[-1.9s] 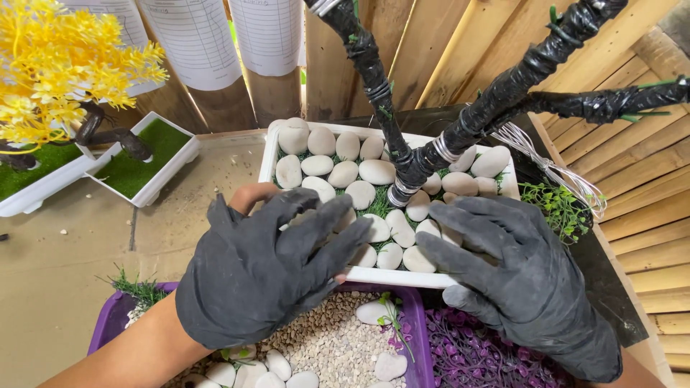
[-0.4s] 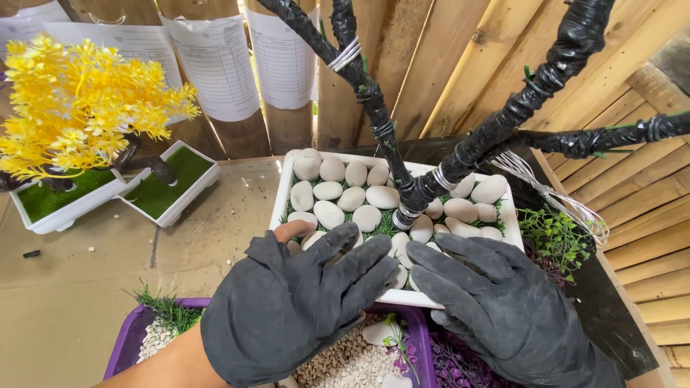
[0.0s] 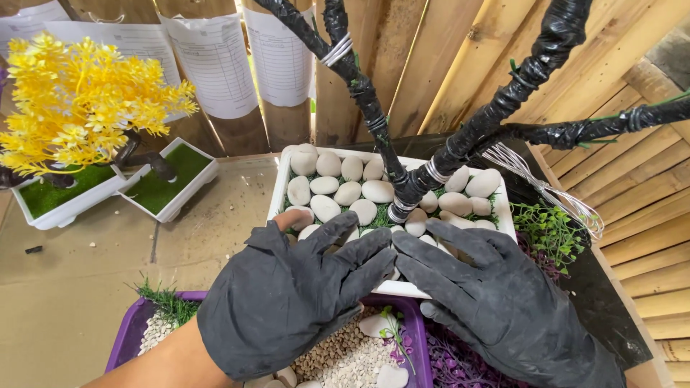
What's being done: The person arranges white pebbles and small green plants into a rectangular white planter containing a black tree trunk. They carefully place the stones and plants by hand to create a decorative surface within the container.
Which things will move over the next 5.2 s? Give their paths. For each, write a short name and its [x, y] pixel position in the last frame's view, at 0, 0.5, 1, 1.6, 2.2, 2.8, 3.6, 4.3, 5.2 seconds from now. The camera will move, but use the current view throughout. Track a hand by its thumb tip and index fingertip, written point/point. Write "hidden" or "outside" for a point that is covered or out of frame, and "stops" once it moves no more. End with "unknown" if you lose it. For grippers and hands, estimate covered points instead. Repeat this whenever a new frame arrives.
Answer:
left hand: [360, 286]/[390, 254] [356, 287]/[369, 254] [329, 262]/[342, 256] [355, 285]/[317, 241] [357, 289]/[352, 229] [344, 265]/[329, 248] [331, 252]/[345, 257] [339, 256]/[341, 254] [344, 311]/[321, 280]
right hand: [423, 301]/[395, 258] [422, 302]/[411, 264] [434, 293]/[437, 264] [426, 296]/[447, 248] [424, 292]/[411, 239] [421, 297]/[440, 246] [427, 294]/[418, 256] [428, 292]/[420, 255] outside

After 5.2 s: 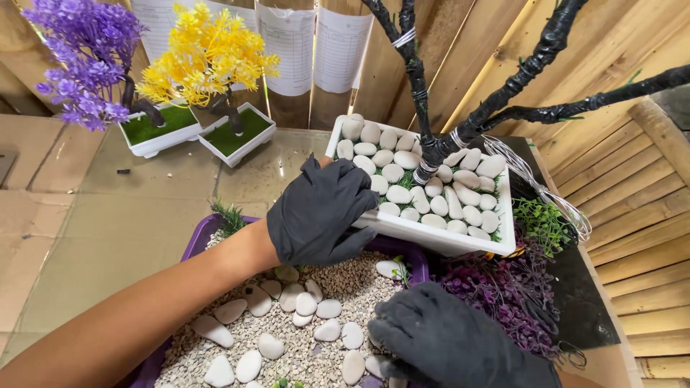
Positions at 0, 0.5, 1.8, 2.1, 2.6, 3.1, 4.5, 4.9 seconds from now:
smooth white pebble: hidden hidden [374, 365] [374, 365] [375, 386] [376, 386] [383, 384] [382, 385]
left hand: [378, 229]/[363, 207] [333, 291]/[342, 230] [288, 290]/[281, 295] [301, 299]/[290, 291] [287, 283]/[272, 298] [296, 292]/[275, 298] [283, 295]/[302, 281] [278, 285]/[307, 274]
right hand: [403, 351]/[375, 321] [378, 350]/[388, 330] [379, 385]/[394, 356] outside/[368, 353] outside/[389, 369] outside/[394, 370] [377, 377]/[402, 368] [376, 387]/[408, 373]

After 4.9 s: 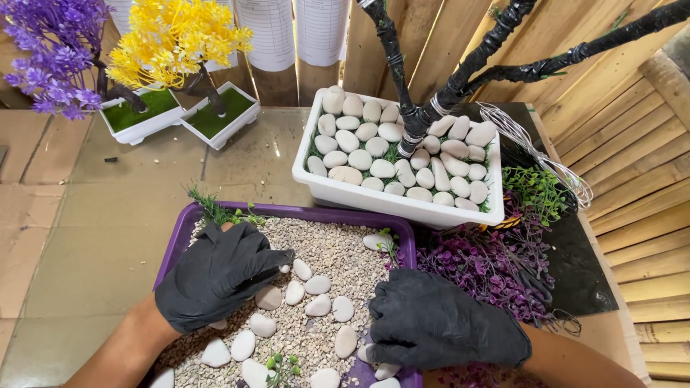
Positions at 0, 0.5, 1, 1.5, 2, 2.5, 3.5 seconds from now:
smooth white pebble: [368, 352] [365, 353] [369, 352] [372, 351] [373, 322] [375, 326] [357, 310]
left hand: [267, 263]/[292, 250] [268, 261]/[285, 253] [279, 276]/[271, 280] [286, 282]/[276, 290] [276, 281]/[272, 295] [293, 295]/[283, 293] [279, 271]/[295, 262]
right hand: [362, 355]/[394, 341] [366, 366]/[393, 342] [374, 336]/[371, 332] [379, 344]/[372, 333] [376, 330]/[378, 318] [369, 333]/[383, 323] [386, 319]/[351, 288]

